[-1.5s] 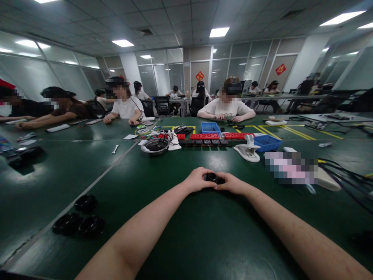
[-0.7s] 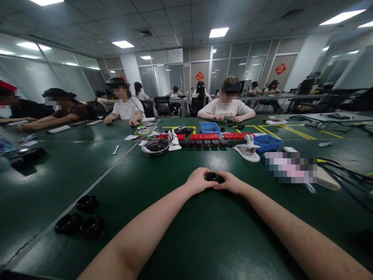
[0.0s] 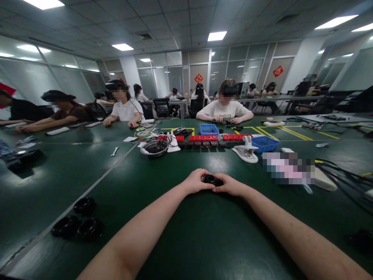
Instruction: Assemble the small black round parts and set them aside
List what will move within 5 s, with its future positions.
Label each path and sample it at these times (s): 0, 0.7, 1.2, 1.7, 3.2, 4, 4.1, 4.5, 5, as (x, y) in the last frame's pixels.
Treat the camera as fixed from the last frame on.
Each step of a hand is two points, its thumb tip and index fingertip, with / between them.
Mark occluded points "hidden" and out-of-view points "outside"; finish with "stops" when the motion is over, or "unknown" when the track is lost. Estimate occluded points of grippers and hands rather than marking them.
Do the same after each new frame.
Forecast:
black ring nut: (217, 182) (217, 182) (216, 180) (215, 180) (214, 176) (211, 178) (210, 178) (210, 178) (222, 165)
left hand: (215, 188)/(211, 178) (215, 188)/(212, 178) (216, 185)/(210, 176) (214, 184)/(209, 175) (216, 181)/(208, 173) (214, 186)/(211, 177) stops
right hand: (214, 190)/(209, 183) (214, 189)/(209, 183) (210, 188)/(211, 181) (208, 189)/(209, 178) (208, 184)/(213, 179) (214, 183)/(208, 173) (214, 177)/(211, 169) (206, 184)/(206, 174) (219, 168)/(219, 159)

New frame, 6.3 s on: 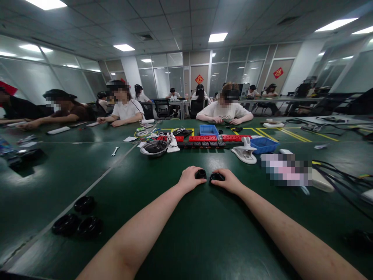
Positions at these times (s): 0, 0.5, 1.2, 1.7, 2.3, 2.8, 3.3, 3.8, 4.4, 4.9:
black round threaded part: (201, 174) (202, 175) (156, 180) (126, 197) hidden hidden (100, 208) stops
black ring nut: (217, 177) (215, 179) (215, 179) (215, 179) (215, 179) (215, 179) (219, 179) (218, 181) (189, 176) (148, 178)
left hand: (207, 181)/(204, 172) (206, 183)/(204, 172) (157, 191)/(156, 181) (125, 205)/(123, 195) (106, 217)/(106, 207) (155, 195)/(153, 184) (217, 186)/(212, 170) (224, 189)/(217, 179) (192, 184)/(186, 173) (150, 184)/(148, 175)
right hand: (212, 182)/(212, 174) (218, 171)/(217, 165) (218, 172)/(217, 166) (217, 173)/(216, 168) (215, 176)/(214, 171) (217, 175)/(214, 170) (218, 187)/(214, 175) (225, 176)/(220, 170) (223, 176)/(220, 172) (222, 176)/(219, 172)

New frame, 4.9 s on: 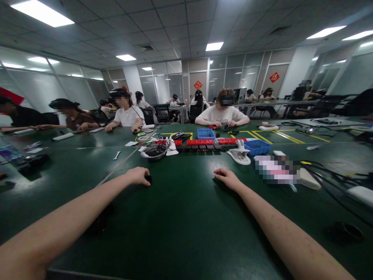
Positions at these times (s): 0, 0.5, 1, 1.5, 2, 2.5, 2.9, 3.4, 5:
black ring nut: (148, 179) (130, 190) (103, 186) (98, 199) (101, 202) (102, 203) stops
left hand: (150, 184)/(148, 176) (130, 197)/(130, 187) (105, 193)/(114, 179) (97, 205)/(108, 192) (99, 209)/(111, 193) (101, 206)/(109, 198) (106, 197)/(119, 184) (210, 193)/(211, 184) (206, 188)/(205, 177)

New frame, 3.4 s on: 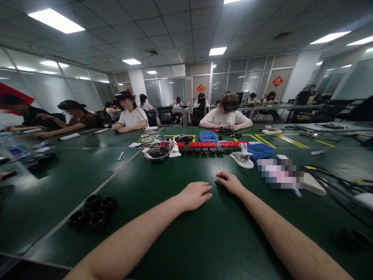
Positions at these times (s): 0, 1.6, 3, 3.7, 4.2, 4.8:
black round part with ring: (351, 240) hidden (202, 179) (201, 183) stops
left hand: (213, 195)/(214, 186) (209, 190)/(208, 179) (205, 183)/(202, 177) (204, 187)/(204, 179) (205, 188)/(205, 180) (208, 188)/(204, 182)

